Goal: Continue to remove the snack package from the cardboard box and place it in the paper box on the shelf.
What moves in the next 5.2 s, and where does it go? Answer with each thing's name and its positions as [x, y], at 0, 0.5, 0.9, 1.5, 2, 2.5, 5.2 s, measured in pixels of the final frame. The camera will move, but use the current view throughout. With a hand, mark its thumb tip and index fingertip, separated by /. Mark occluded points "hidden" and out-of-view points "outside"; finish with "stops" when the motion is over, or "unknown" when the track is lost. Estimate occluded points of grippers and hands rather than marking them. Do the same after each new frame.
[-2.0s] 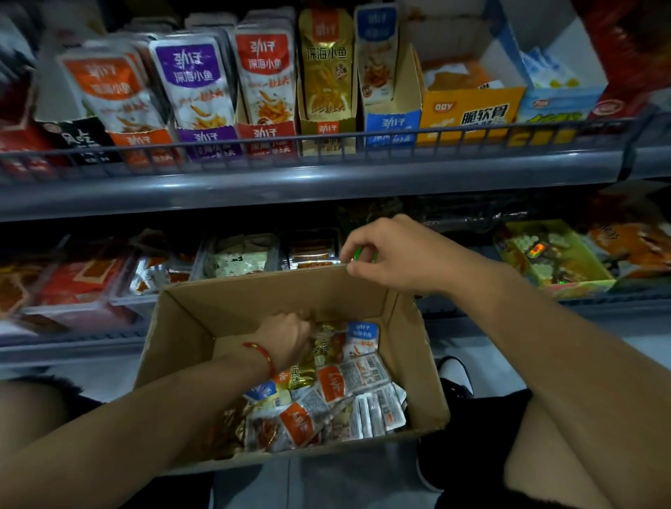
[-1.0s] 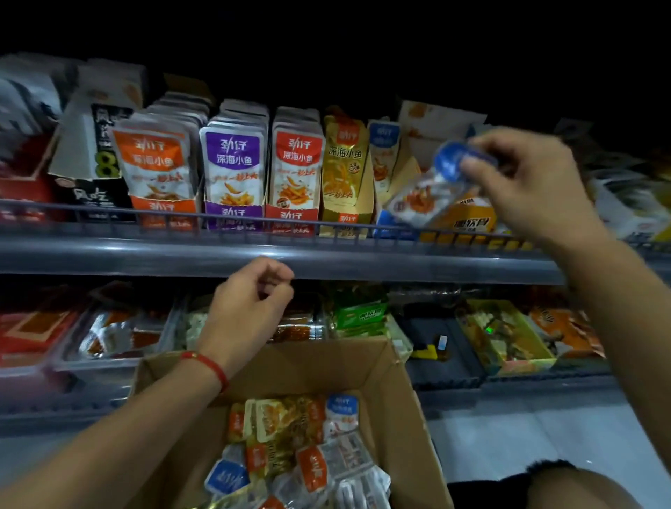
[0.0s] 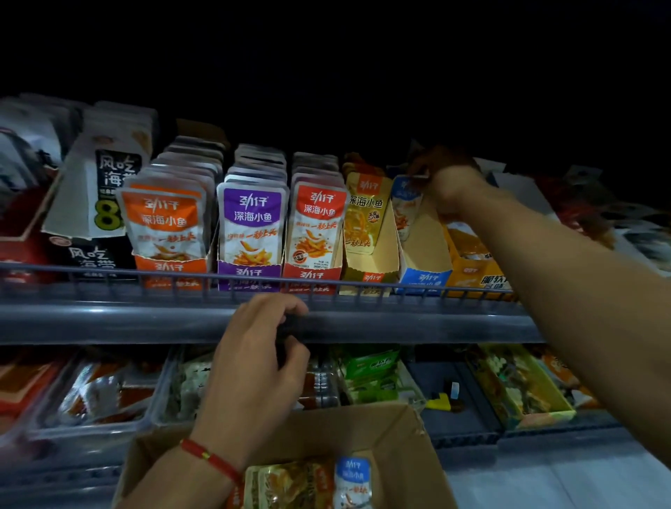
orange and white snack packet: outside outside outside outside [371, 508] [310, 427] [159, 221]
left hand: [300, 339]/[311, 313] [300, 346]/[313, 321] [324, 435]/[340, 417] outside [336, 452]/[330, 486] [295, 392]/[298, 387] unknown
right hand: [416, 181]/[412, 167] [426, 168]/[428, 155] [428, 295]/[421, 286] [402, 393]/[392, 389] [364, 489]/[349, 455] [338, 407]/[335, 373] [332, 483]/[317, 456]

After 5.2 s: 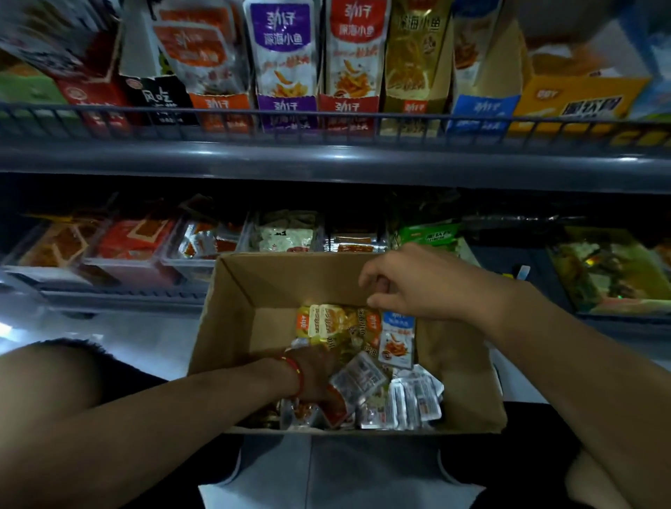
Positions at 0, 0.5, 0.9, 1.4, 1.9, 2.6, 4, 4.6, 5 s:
orange and white snack packet: hidden [359, 332] [341, 258] [282, 193] [187, 13] [177, 50] [194, 60] stops
right hand: [365, 297]/[355, 280] [377, 308]/[366, 289] [349, 264]/[350, 252] [306, 169]/[310, 165] outside [219, 51]/[186, 15] [245, 74]/[238, 66] [346, 230]/[340, 224] [389, 256]/[386, 252]

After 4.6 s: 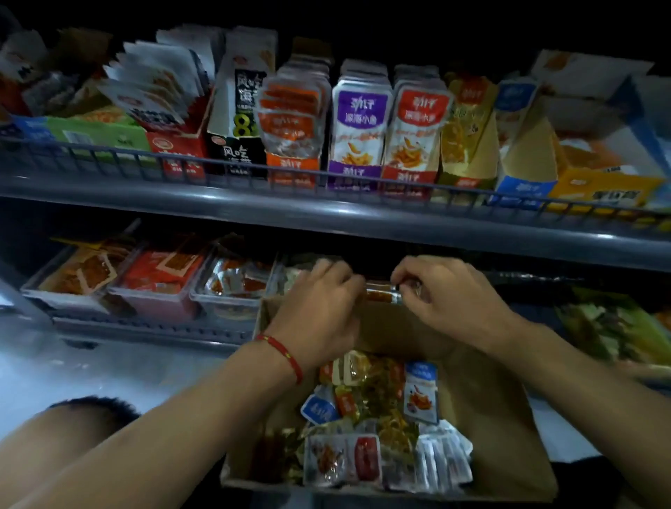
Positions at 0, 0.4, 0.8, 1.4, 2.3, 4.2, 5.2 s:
gold snack packet: [366, 370] [369, 374] [374, 369] [439, 291] [499, 77] [468, 126] [468, 126]
gold snack packet: hidden hidden hidden [357, 370] [357, 370] [370, 373] [451, 306]
left hand: [352, 313]/[360, 291] [357, 382]/[370, 368] [370, 401]/[369, 354] [449, 318]/[436, 289] [374, 243]/[381, 207] [354, 379]/[360, 352] [435, 300]/[429, 303]
right hand: [399, 285]/[393, 279] [438, 312]/[432, 308] [449, 316]/[443, 310] [464, 292]/[454, 285] [538, 30]/[537, 22] [459, 291]/[444, 279] [490, 278]/[482, 285]

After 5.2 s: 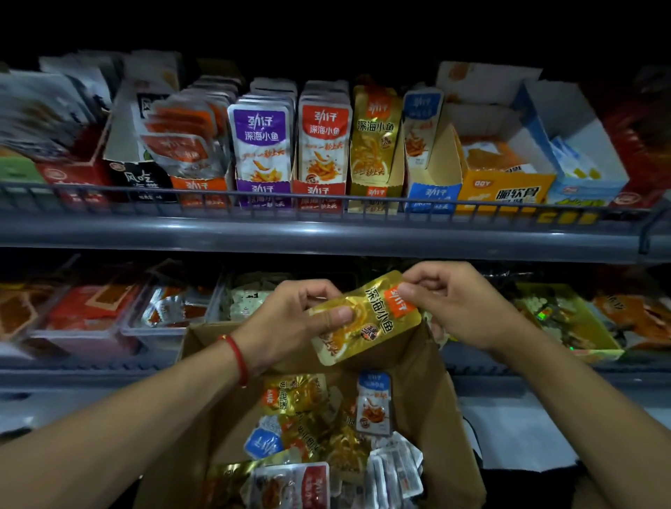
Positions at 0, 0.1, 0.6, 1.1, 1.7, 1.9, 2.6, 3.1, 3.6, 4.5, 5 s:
gold snack packet: [366, 317] [367, 307] [404, 90] [372, 137] stops
blue and white snack packet: [373, 402] [373, 402] [373, 402] [373, 402] [373, 402] [373, 402] [373, 402] [379, 400] [367, 385] [482, 63] [427, 122]
left hand: [349, 313]/[346, 315] [347, 303]/[349, 306] [289, 266]/[296, 246] [274, 246]/[277, 231] [274, 248]/[276, 235] [274, 251]/[278, 235] [317, 417]/[326, 411] [372, 412]/[357, 368] [364, 386]/[359, 375] [285, 257]/[289, 225] [275, 252]/[275, 207]
right hand: [401, 285]/[395, 292] [403, 273]/[399, 281] [441, 33]/[445, 19] [374, 105]/[376, 100] [385, 101]/[390, 81] [386, 97]/[392, 80] [378, 287]/[378, 282] [406, 279]/[405, 282] [401, 310]/[398, 309] [541, 14]/[539, 13] [451, 85]/[445, 78]

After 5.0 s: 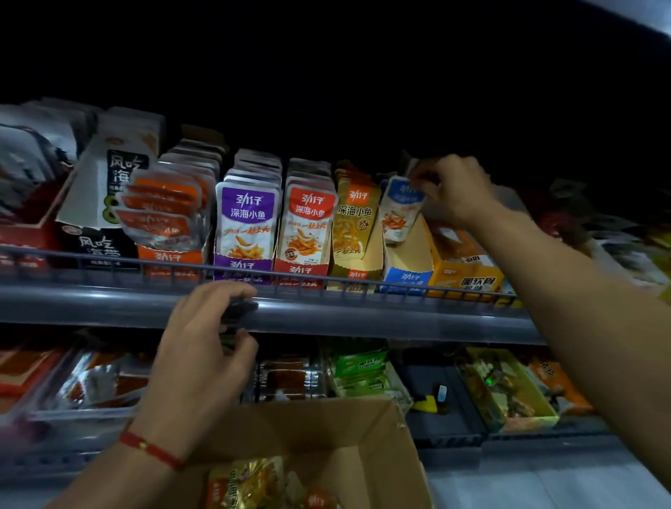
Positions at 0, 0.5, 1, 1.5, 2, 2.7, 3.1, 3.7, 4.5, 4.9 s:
red and white snack packet: outside outside outside outside outside [323, 457] [374, 305] [306, 221] stops
left hand: [251, 337]/[259, 292] [259, 337]/[266, 293] [260, 345]/[269, 303] [289, 498]/[300, 478] outside [326, 426]/[319, 421] [244, 332]/[248, 309] [224, 324]/[237, 284] [247, 363]/[258, 337] outside/[245, 475]
right hand: [422, 183]/[416, 175] [409, 190]/[405, 178] [414, 186]/[412, 177] [386, 351]/[380, 337] [383, 432]/[368, 414] [359, 421]/[358, 420] [421, 291]/[420, 289] [330, 188]/[333, 177] [323, 235]/[324, 214] [340, 440]/[333, 416]

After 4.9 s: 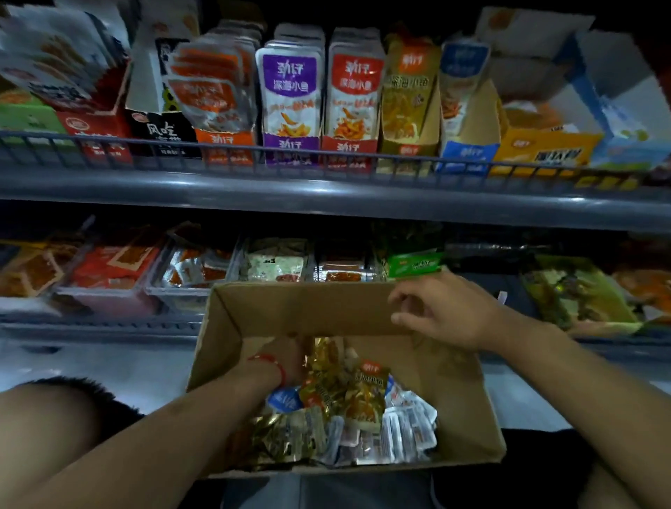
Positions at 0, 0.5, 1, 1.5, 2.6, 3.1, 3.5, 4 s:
gold snack packet: [320, 353] [328, 353] [333, 353] [364, 342] [419, 76] [409, 92] [408, 92] [409, 100]
left hand: [307, 367]/[311, 345] [303, 352]/[294, 350] [303, 357]/[301, 352] [351, 312]/[352, 306] [318, 229]/[332, 180] [317, 227]/[332, 176] [316, 234]/[336, 184] [316, 237]/[334, 183]
right hand: [391, 311]/[385, 294] [388, 313]/[380, 301] [385, 313]/[377, 304] [360, 300]/[347, 284] [459, 17]/[454, 15] [426, 67]/[429, 39] [429, 61]/[424, 51] [422, 46]/[422, 42]

